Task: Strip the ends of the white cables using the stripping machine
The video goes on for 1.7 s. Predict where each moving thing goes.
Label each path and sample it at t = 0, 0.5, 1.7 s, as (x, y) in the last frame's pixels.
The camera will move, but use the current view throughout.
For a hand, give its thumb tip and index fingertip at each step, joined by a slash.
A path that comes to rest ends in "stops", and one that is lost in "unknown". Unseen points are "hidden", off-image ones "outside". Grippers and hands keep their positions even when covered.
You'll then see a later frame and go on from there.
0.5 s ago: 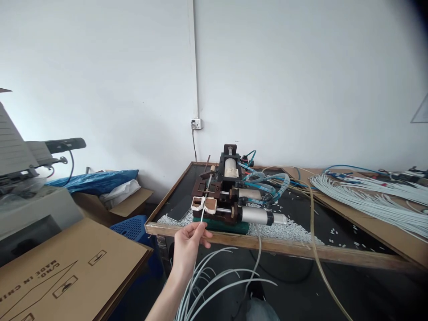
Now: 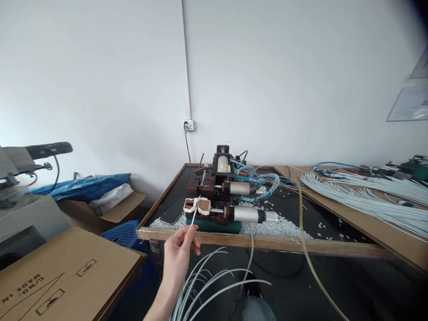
single white cable: (192, 225) (219, 294) hidden
bundle of white cables: hidden outside (238, 318)
left hand: (196, 227)/(199, 230) (226, 296)/(236, 286) outside/(217, 317)

